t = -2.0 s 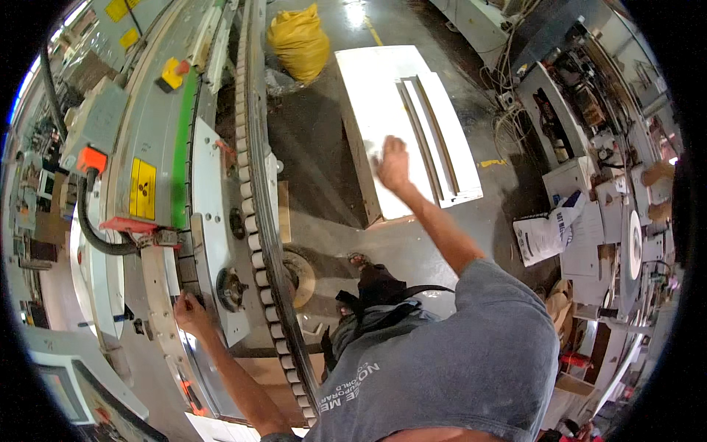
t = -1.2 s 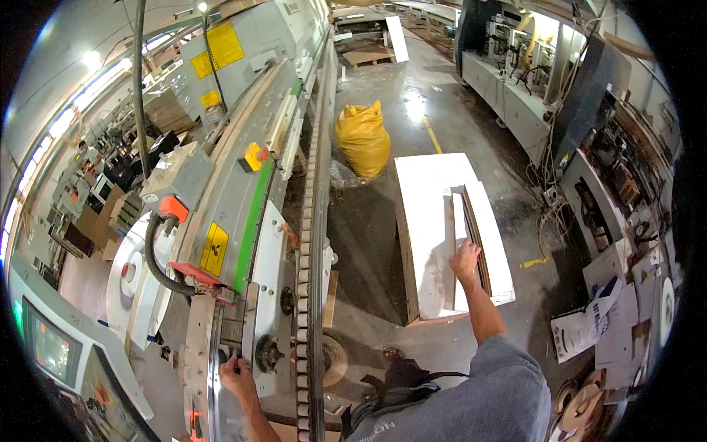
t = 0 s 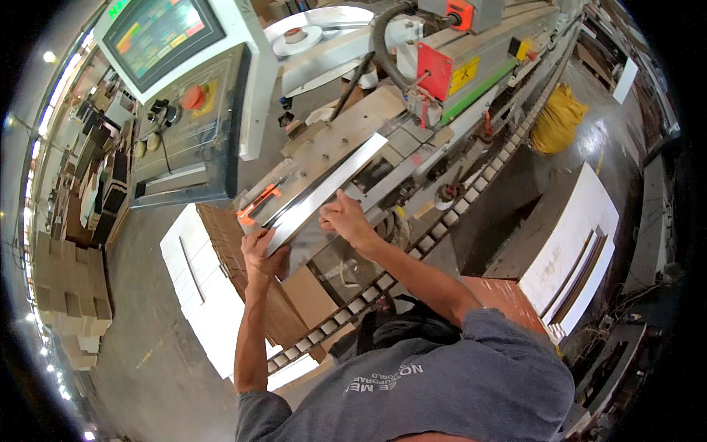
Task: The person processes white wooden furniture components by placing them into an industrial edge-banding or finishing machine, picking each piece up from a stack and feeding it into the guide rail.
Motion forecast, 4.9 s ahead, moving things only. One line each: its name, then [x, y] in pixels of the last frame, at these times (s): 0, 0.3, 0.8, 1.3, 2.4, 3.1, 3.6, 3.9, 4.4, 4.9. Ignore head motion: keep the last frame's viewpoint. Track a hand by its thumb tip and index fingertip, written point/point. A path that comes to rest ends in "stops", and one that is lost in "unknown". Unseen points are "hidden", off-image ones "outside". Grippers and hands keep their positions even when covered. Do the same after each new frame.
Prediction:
white wooden strip: [326, 190] [317, 187] [319, 185] [345, 162] [396, 132] hidden hidden hidden hidden hidden
white wooden strip: hidden hidden hidden hidden [575, 267] [523, 222] [342, 205] [330, 184] [316, 186] [321, 183]
left hand: [283, 248]/[274, 231] [267, 250]/[257, 238] [263, 250]/[258, 240] [284, 227]/[280, 219] [374, 160]/[369, 154] [468, 257]/[471, 227] [304, 270]/[298, 254] [295, 244]/[289, 232] [265, 251]/[256, 240] [268, 243]/[262, 234]
right hand: [321, 211]/[337, 194] [321, 200]/[335, 187] [319, 201]/[330, 197] [345, 169]/[358, 182] [558, 269]/[575, 272] [517, 232]/[523, 218] [354, 226]/[360, 205] [329, 209]/[341, 185] [324, 201]/[336, 177] [324, 198]/[333, 182]

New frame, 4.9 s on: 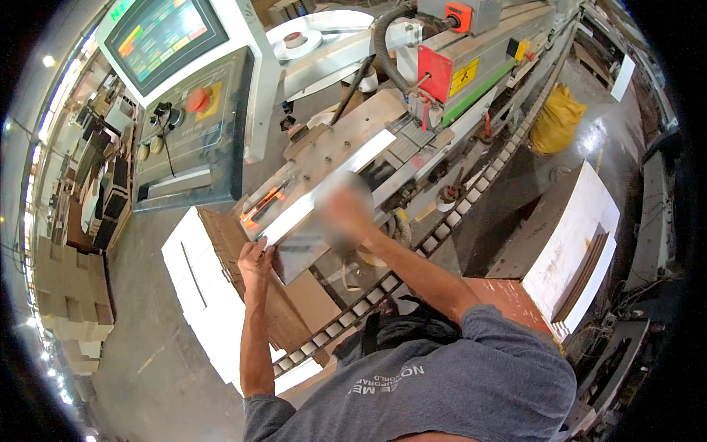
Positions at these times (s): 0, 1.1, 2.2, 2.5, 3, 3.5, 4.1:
white wooden strip: [323, 188] [360, 144] hidden hidden hidden hidden hidden
white wooden strip: hidden [602, 269] [573, 253] [528, 194] [340, 204] [325, 187] [325, 187]
left hand: [271, 249]/[265, 239] [330, 177]/[327, 169] [459, 226]/[461, 195] [426, 244]/[433, 215] [294, 268]/[287, 245] [274, 248]/[268, 238] [270, 249]/[264, 239]
right hand: [326, 203]/[334, 187] [424, 165]/[426, 145] [552, 256]/[562, 252] [453, 224]/[457, 219] [344, 220]/[348, 207] [332, 196]/[336, 208] [329, 196]/[340, 195]

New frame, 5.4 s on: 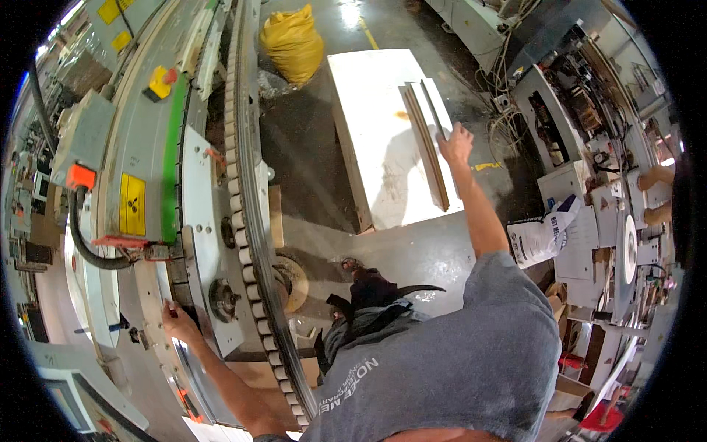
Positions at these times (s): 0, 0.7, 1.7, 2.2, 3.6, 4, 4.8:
white wooden strip: [444, 128] [334, 177] [188, 354] [191, 359] [167, 300] [164, 291] hidden
white wooden strip: hidden hidden hidden hidden [421, 146] [437, 146] [306, 232]
left hand: [173, 306]/[164, 303] [277, 295]/[253, 277] [225, 405]/[216, 405] [227, 415]/[218, 416] [177, 326]/[172, 328] [182, 308]/[177, 306] [295, 298]/[264, 278]
right hand: [432, 135]/[449, 127] [333, 214]/[324, 207] [203, 365]/[196, 343] [196, 363]/[203, 359] [275, 228]/[268, 204] [432, 157]/[446, 138] [323, 238]/[323, 221]

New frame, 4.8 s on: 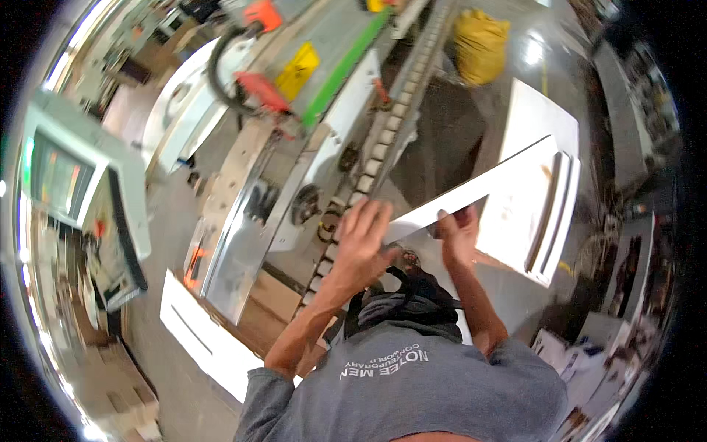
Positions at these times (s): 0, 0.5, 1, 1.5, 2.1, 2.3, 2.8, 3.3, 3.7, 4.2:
white wooden strip: [470, 192] [253, 248] [218, 242] [218, 241] [235, 197] [257, 171] [266, 154] hidden hidden hidden
white wooden strip: hidden hidden hidden hidden hidden hidden [564, 201] [561, 204] [384, 170] [241, 238]
left hand: [386, 244]/[380, 207] [248, 311]/[233, 296] [222, 298]/[212, 292] [217, 297]/[210, 294] [233, 250]/[229, 251] [242, 224]/[241, 226] [259, 175]/[253, 168] [270, 199]/[267, 189] [343, 267]/[335, 238] [233, 303]/[226, 294]
right hand: [442, 213]/[450, 201] [274, 269]/[273, 246] [240, 241]/[249, 219] [237, 240]/[247, 224] [262, 183]/[272, 164] [286, 180]/[282, 165] [551, 194]/[567, 192] [554, 205]/[554, 207] [374, 220]/[365, 211] [253, 257]/[256, 244]

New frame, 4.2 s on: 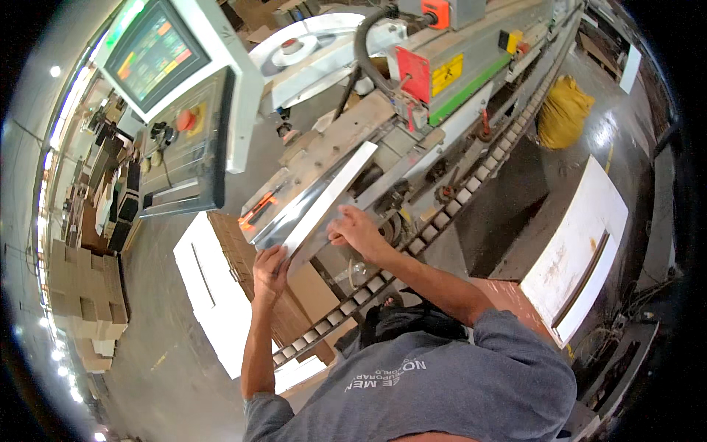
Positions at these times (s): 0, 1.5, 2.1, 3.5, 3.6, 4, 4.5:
white wooden strip: [326, 200] [348, 165] [364, 138] hidden hidden hidden hidden
white wooden strip: hidden hidden [596, 279] [407, 210] [361, 215] [319, 194] [305, 195]
left hand: [287, 260]/[285, 249] [304, 215]/[299, 208] [348, 160]/[342, 153] [345, 276]/[341, 250] [314, 281]/[307, 258] [288, 251]/[281, 237] [267, 257]/[259, 247]
right hand: [333, 222]/[335, 212] [362, 162]/[372, 150] [541, 226]/[560, 218] [382, 248]/[380, 233] [354, 248]/[354, 232] [324, 211]/[337, 193] [321, 200]/[326, 200]

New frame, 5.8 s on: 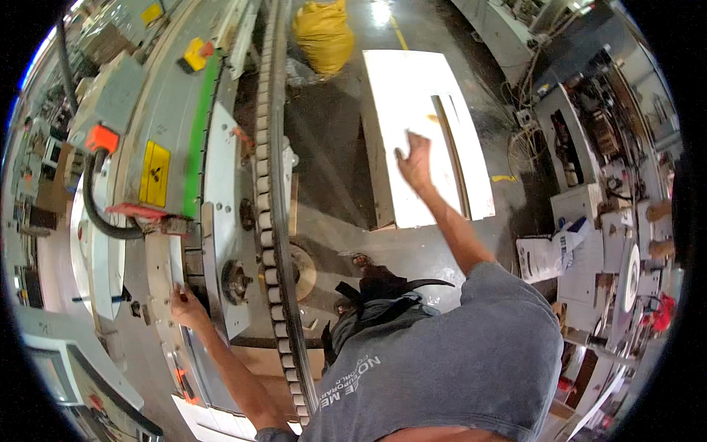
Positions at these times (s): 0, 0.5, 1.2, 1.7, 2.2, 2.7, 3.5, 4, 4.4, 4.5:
white wooden strip: [461, 152] [449, 154] [225, 343] [194, 357] [192, 350] [181, 316] [170, 272] hidden hidden hidden
white wooden strip: hidden hidden [446, 167] [446, 167] [446, 167] [446, 167] [445, 141] [438, 163] [333, 201] [280, 250]
left hand: [183, 290]/[176, 287] [207, 300]/[198, 298] [261, 397]/[242, 397] [228, 401]/[214, 404] [224, 406]/[216, 407] [211, 374]/[206, 375] [179, 297]/[169, 294] [202, 304]/[193, 301] [284, 298]/[268, 286] [290, 324]/[270, 309]
right hand: [397, 149]/[409, 131] [451, 155]/[449, 154] [249, 353]/[241, 347] [208, 362]/[204, 337] [204, 353]/[208, 346] [192, 314]/[201, 306] [420, 134]/[433, 120] [430, 156]/[436, 153] [340, 188]/[334, 179] [287, 240]/[277, 227]

